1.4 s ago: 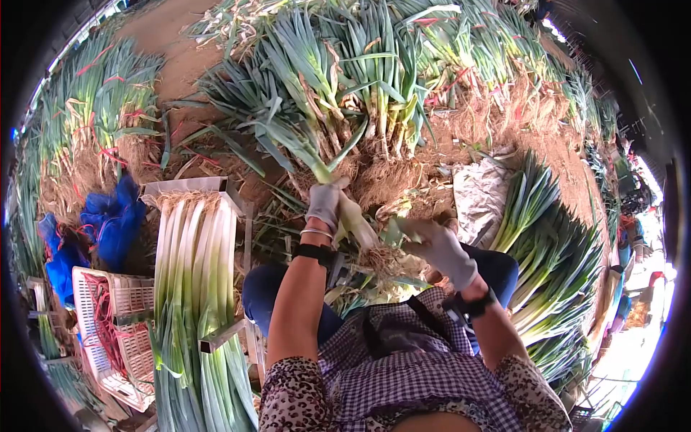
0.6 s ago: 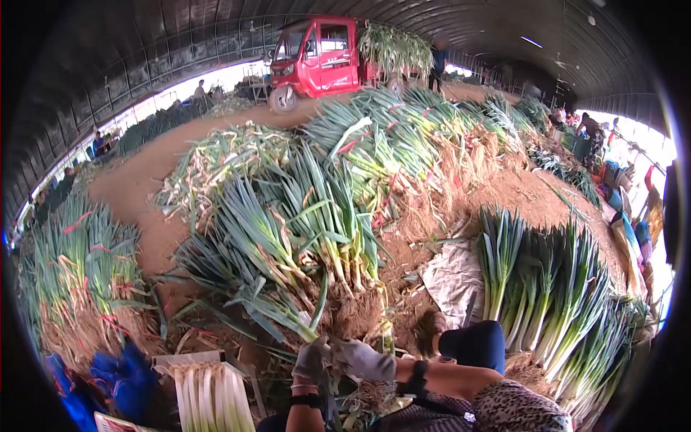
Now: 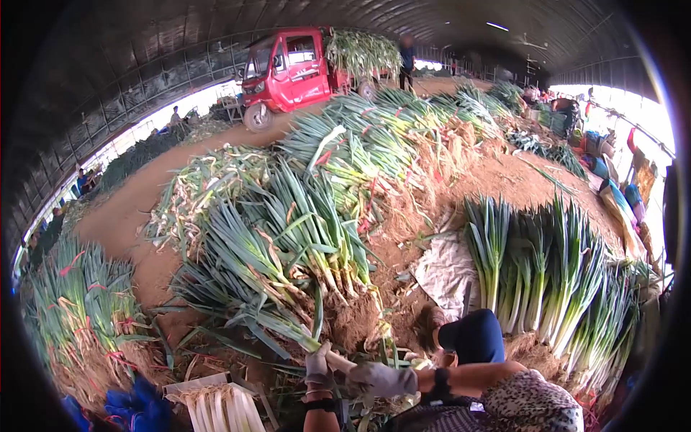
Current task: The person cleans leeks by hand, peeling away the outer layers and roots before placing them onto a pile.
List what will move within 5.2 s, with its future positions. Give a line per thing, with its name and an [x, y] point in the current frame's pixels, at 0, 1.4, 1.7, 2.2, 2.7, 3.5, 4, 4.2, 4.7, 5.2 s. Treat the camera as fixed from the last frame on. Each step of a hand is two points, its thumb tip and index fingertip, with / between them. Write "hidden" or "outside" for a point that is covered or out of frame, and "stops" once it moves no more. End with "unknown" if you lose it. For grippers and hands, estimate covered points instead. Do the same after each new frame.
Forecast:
thick leek with broad leaves: [308, 343] [294, 329] [295, 334] [284, 349] [245, 353] [268, 353] [265, 362] [264, 360] [282, 342] [299, 338]
left hand: [325, 343]/[325, 344] [285, 331]/[301, 320] [284, 336]/[296, 322] [278, 346]/[282, 336] [233, 348]/[236, 336] [256, 357]/[255, 339] [254, 349]/[245, 344] [250, 349]/[241, 346] [307, 340]/[304, 341] [320, 331]/[319, 332]
right hand: [359, 390]/[347, 382] [376, 383]/[366, 357] [309, 356]/[306, 338] [302, 372]/[297, 355] [408, 378]/[404, 362] [287, 370]/[286, 356] [329, 364]/[333, 364] [355, 384]/[356, 364] [341, 395]/[351, 383] [386, 395]/[394, 390]

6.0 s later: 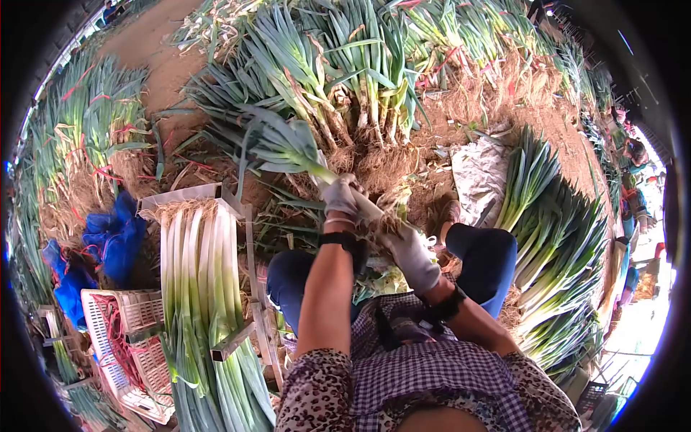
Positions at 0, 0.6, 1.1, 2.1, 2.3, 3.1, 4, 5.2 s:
thick leek with broad leaves: [322, 174] [303, 174] [323, 204] [326, 166] [320, 167] [252, 186] [272, 165] [282, 165]
left hand: [352, 176]/[348, 178] [329, 171]/[329, 175] [343, 194]/[345, 198] [323, 170]/[328, 160] [311, 157]/[319, 149] [230, 178]/[235, 164] [249, 159]/[266, 140] [259, 165]/[273, 146]
right hand: [382, 239]/[379, 222] [421, 230]/[420, 219] [388, 249]/[383, 238] [343, 189]/[344, 168] [335, 202]/[337, 175] [480, 235]/[481, 220] [337, 224]/[344, 197] [384, 255]/[378, 247]

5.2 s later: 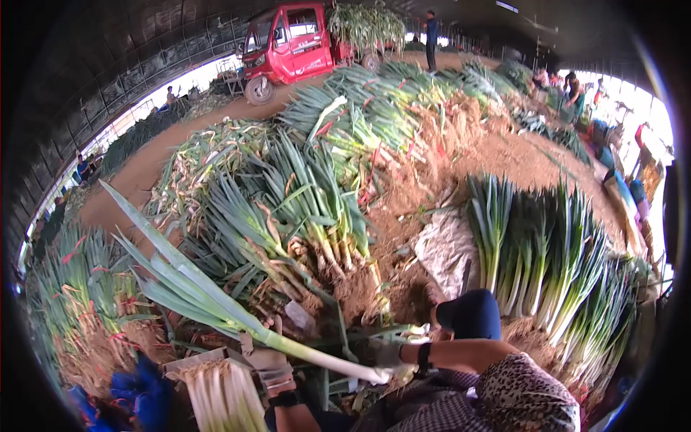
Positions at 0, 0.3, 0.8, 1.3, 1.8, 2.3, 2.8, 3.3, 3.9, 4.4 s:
thick leek with broad leaves: [257, 330] [240, 324] [266, 319] [267, 318] [265, 311] [477, 198] [504, 260] [492, 240] hidden hidden
thin leek: hidden hidden hidden hidden hidden hidden hidden hidden [315, 228] [307, 241]
left hand: [241, 335]/[247, 319] [225, 319]/[238, 312] [278, 304]/[279, 311] [279, 304]/[280, 310] [280, 300]/[281, 303] [465, 266]/[456, 255] [389, 325]/[384, 324] [361, 349]/[357, 348] [320, 329]/[316, 325] [332, 334]/[327, 329]
right hand: [363, 364]/[359, 360] [365, 366]/[354, 358] [370, 337]/[356, 341] [361, 346]/[357, 345] [390, 343]/[387, 322] [496, 294]/[489, 289] [498, 307]/[496, 310] [488, 253]/[487, 254] [330, 272]/[337, 268] [329, 288]/[319, 280]

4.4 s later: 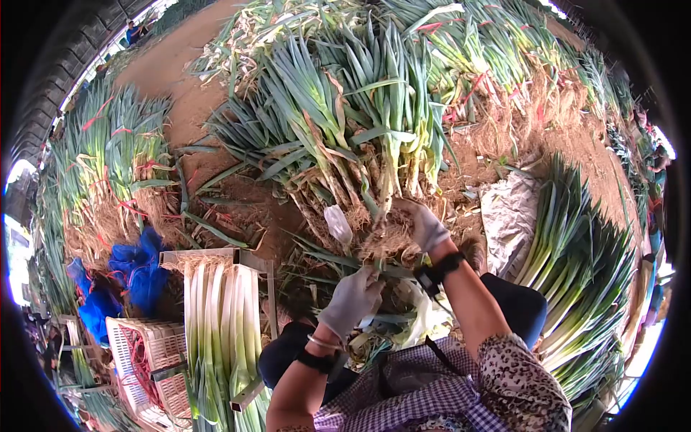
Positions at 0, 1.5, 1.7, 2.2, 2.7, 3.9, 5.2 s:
thin leek: [391, 146] [270, 265] [264, 270] [292, 268] [254, 267] [265, 273] [273, 261]
left hand: [379, 283]/[375, 271] [281, 268]/[279, 252] [268, 267]/[263, 251] [287, 267]/[291, 258] [254, 268]/[264, 266] [247, 268]/[262, 254] [275, 257]/[281, 249]
right hand: [395, 218]/[387, 202] [382, 303]/[382, 301] [383, 309]/[384, 298] [311, 297]/[319, 274] [419, 323]/[424, 305] [349, 320]/[358, 299] [362, 337]/[365, 331]

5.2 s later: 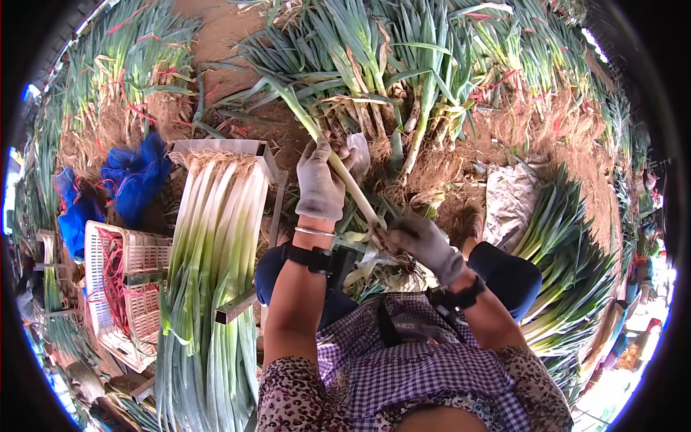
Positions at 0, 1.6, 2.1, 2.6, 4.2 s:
thin leek: [321, 140] [314, 138] [296, 142] [394, 181] hidden
left hand: [322, 138]/[329, 134] [325, 138]/[331, 144] [324, 146]/[316, 148] [359, 153]/[368, 152] [381, 167]/[382, 167]
right hand: [392, 239]/[393, 238] [446, 243]/[436, 227] [478, 304]/[466, 288] [454, 254]/[452, 248] [428, 178]/[423, 174]

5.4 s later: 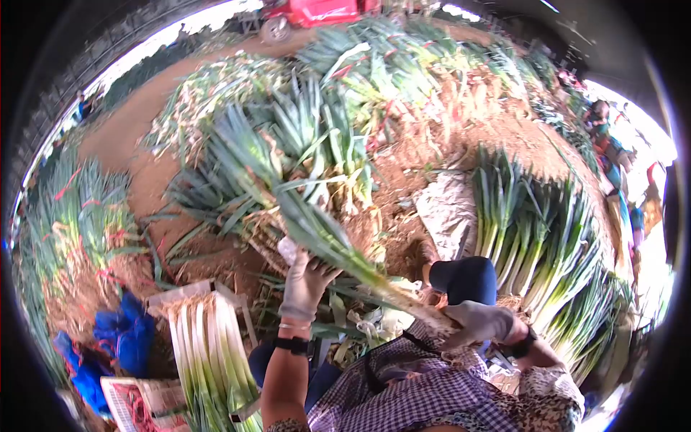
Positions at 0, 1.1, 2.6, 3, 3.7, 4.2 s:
long leek with straight leaves: [348, 259] [249, 268] [250, 260] [253, 272] [241, 281] [230, 264]
left hand: [301, 254]/[316, 242] [226, 271]/[224, 259] [228, 272]/[230, 265] [223, 272]/[227, 259] [208, 274]/[213, 270] [237, 264]/[238, 267]
right hand: [440, 349]/[446, 329] [283, 289]/[290, 287] [343, 304]/[340, 288] [292, 301]/[297, 295] [330, 324]/[330, 310] [355, 320]/[354, 316]

